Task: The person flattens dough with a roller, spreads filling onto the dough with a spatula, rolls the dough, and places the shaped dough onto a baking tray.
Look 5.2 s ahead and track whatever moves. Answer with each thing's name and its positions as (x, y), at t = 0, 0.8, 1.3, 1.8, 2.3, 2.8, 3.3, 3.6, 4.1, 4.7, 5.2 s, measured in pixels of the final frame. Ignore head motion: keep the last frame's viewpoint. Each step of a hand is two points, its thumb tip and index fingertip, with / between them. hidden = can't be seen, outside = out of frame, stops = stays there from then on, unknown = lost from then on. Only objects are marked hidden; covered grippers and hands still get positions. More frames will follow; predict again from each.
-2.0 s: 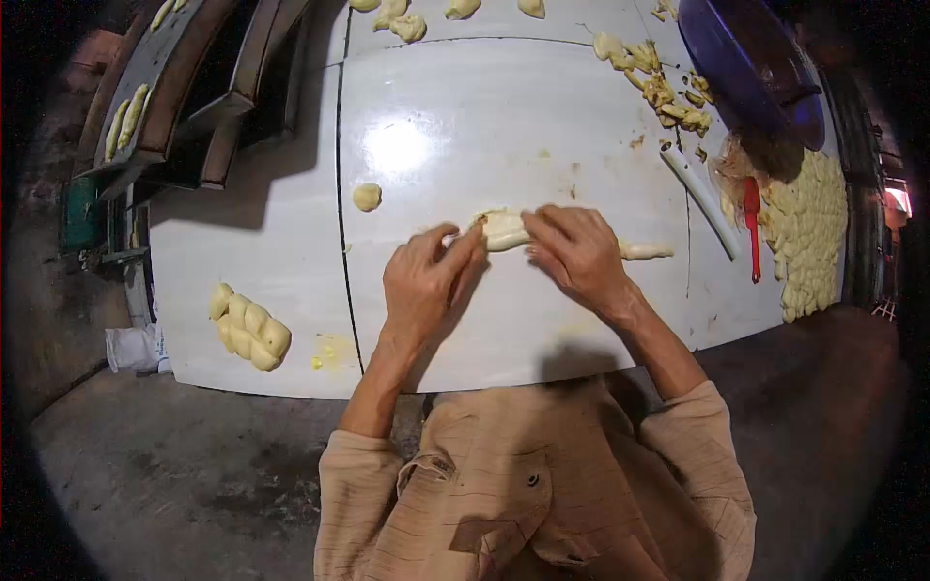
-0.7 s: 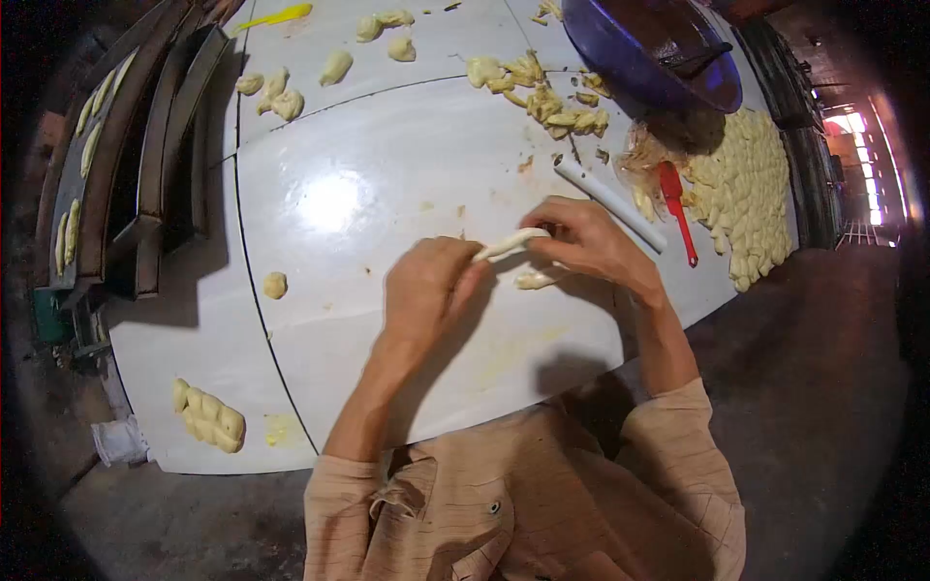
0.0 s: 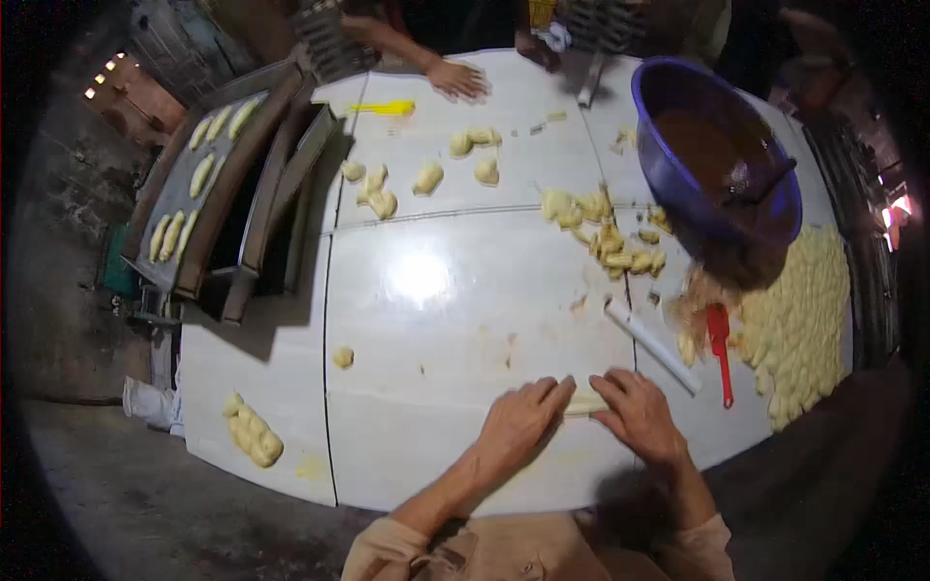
filled dough roll: (584, 397) (584, 396) (594, 403) (436, 398) (126, 260) (152, 221) stops
filled dough roll: (584, 408) (584, 407) (594, 411) (441, 409) (132, 268) (156, 223) stops
left hand: (559, 411)/(566, 389) (559, 427)/(570, 395) (570, 410)/(569, 405) (412, 424)/(407, 404) (125, 290)/(123, 272) (152, 242)/(145, 235) (150, 245)/(150, 234) (146, 239)/(147, 234) (129, 258)/(126, 252) (182, 415)/(168, 396) (281, 491)/(266, 480)
right hand: (598, 414)/(600, 387) (612, 389)/(610, 358) (604, 417)/(606, 400) (457, 412)/(456, 387) (143, 253)/(139, 244) (164, 207)/(154, 203) (160, 204)/(157, 206) (161, 215)/(154, 212) (136, 239)/(146, 227) (508, 398)/(516, 387) (476, 470)/(474, 454)

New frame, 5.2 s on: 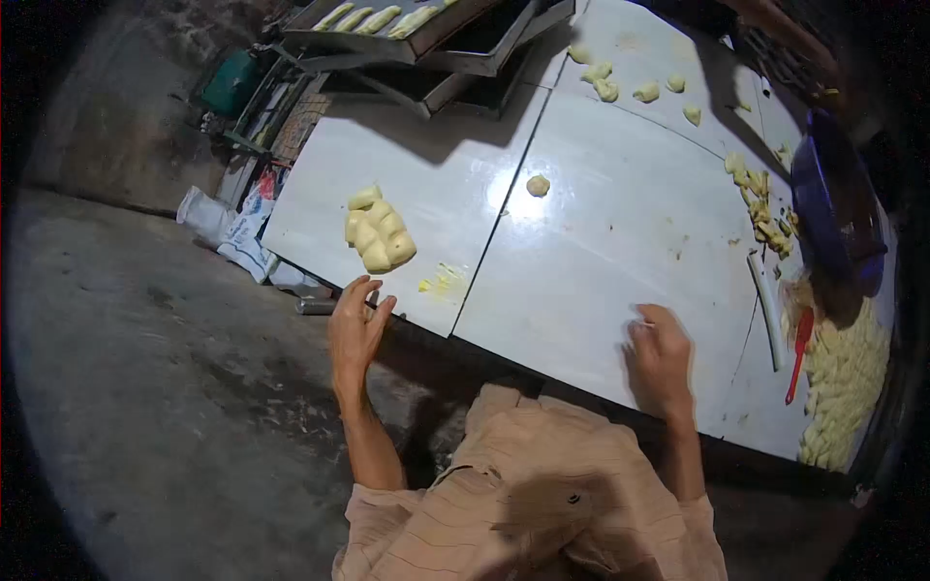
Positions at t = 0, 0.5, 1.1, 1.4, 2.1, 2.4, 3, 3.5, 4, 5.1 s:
piece of raw dough: hidden hidden hidden hidden hidden (387, 209) (439, 156) (606, 297) hidden (603, 293)
white rolling pin: (767, 309) (767, 309) (767, 309) (767, 309) (767, 309) (767, 309) (767, 309) (767, 309) (767, 309) (763, 287)
left hand: (389, 297)/(373, 281) (359, 312)/(348, 303) (374, 270)/(370, 257) (394, 236)/(389, 223) (360, 252)/(353, 242) (387, 241)/(361, 211) (402, 223)/(371, 195) (528, 271)/(529, 226) (592, 346)/(614, 292) (599, 372)/(604, 316)
right hand: (633, 331)/(636, 314) (415, 327)/(420, 275) (547, 332)/(589, 291) (670, 342)/(714, 328) (564, 252)/(576, 233) (380, 210)/(397, 194) (425, 151)/(449, 123) (604, 293)/(616, 289) (602, 310)/(637, 274) (766, 324)/(778, 314)

